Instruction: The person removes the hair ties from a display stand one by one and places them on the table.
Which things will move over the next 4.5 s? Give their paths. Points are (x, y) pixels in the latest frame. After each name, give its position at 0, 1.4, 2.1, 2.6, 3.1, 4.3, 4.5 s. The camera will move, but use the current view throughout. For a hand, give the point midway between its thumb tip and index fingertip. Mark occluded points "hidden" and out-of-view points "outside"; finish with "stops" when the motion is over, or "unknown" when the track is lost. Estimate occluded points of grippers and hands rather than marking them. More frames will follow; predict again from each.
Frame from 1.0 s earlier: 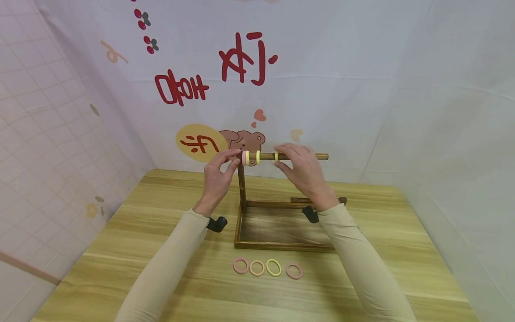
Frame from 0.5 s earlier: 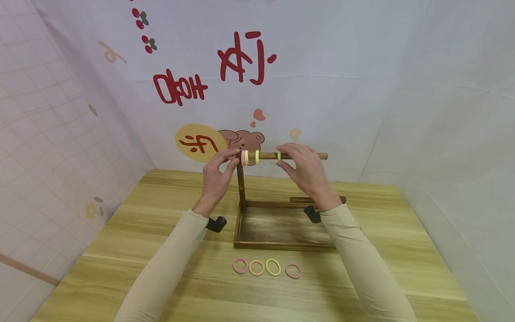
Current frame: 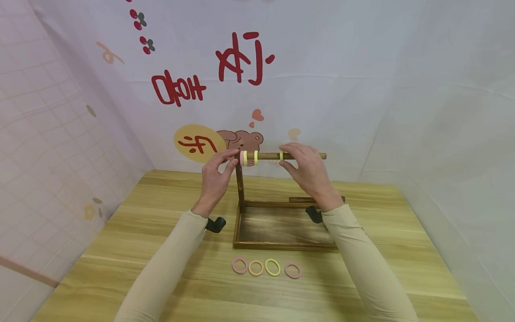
yellow hair tie: (282, 156) hidden (298, 155) (304, 156) (308, 156) (314, 155) (316, 155)

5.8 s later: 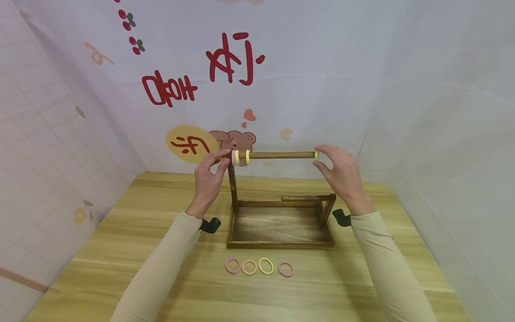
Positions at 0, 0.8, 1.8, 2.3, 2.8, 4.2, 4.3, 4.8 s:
yellow hair tie: (316, 155) (324, 161) (325, 183) (319, 199) (316, 214) (305, 253) (304, 255) (304, 264)
right hand: (316, 156) (323, 162) (323, 183) (318, 201) (312, 217) (304, 255) (304, 257) (302, 266)

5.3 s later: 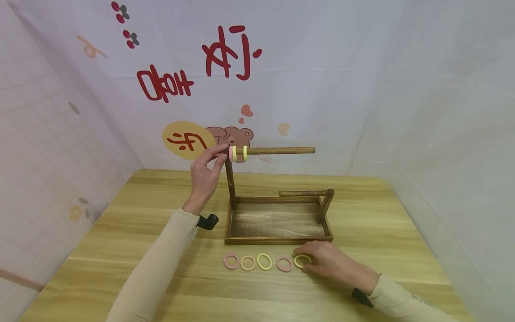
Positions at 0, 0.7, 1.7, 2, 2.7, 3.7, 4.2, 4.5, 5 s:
right hand: (300, 263) (298, 243) (269, 174) (258, 162) (244, 155) stops

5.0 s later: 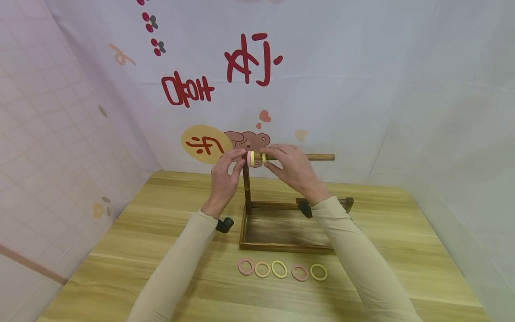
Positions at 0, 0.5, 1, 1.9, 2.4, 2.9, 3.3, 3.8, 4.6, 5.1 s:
yellow hair tie: (264, 157) (266, 157) (269, 156) (272, 157) (273, 157) (275, 157) (276, 157) (278, 157) (282, 157) (286, 157)
right hand: (264, 159) (265, 158) (268, 157) (271, 158) (273, 157) (275, 157) (277, 158) (278, 158) (283, 157) (286, 157)

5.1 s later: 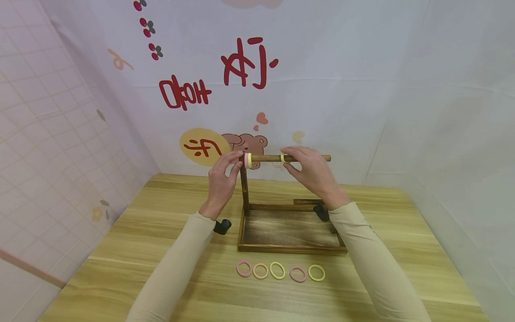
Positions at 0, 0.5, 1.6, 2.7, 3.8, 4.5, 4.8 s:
yellow hair tie: (282, 158) (285, 158) (293, 159) (298, 158) (306, 158) (310, 158) (313, 158)
right hand: (283, 158) (286, 159) (293, 158) (300, 158) (307, 159) (312, 158) (314, 158)

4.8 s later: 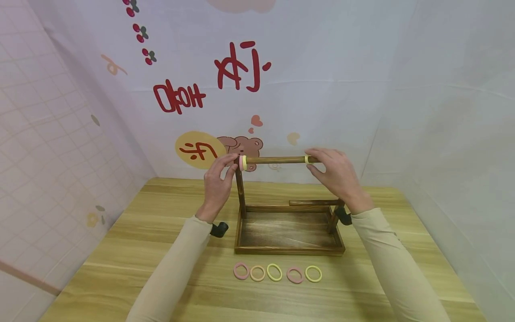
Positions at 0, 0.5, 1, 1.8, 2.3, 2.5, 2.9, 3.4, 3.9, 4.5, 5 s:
yellow hair tie: (307, 159) (309, 159) (312, 159) (318, 159) (325, 161) (327, 163) (332, 171) (337, 188) (335, 208) (334, 242) (334, 255)
right hand: (308, 159) (311, 160) (314, 159) (320, 160) (326, 162) (328, 164) (332, 172) (337, 189) (335, 209) (332, 243) (332, 256)

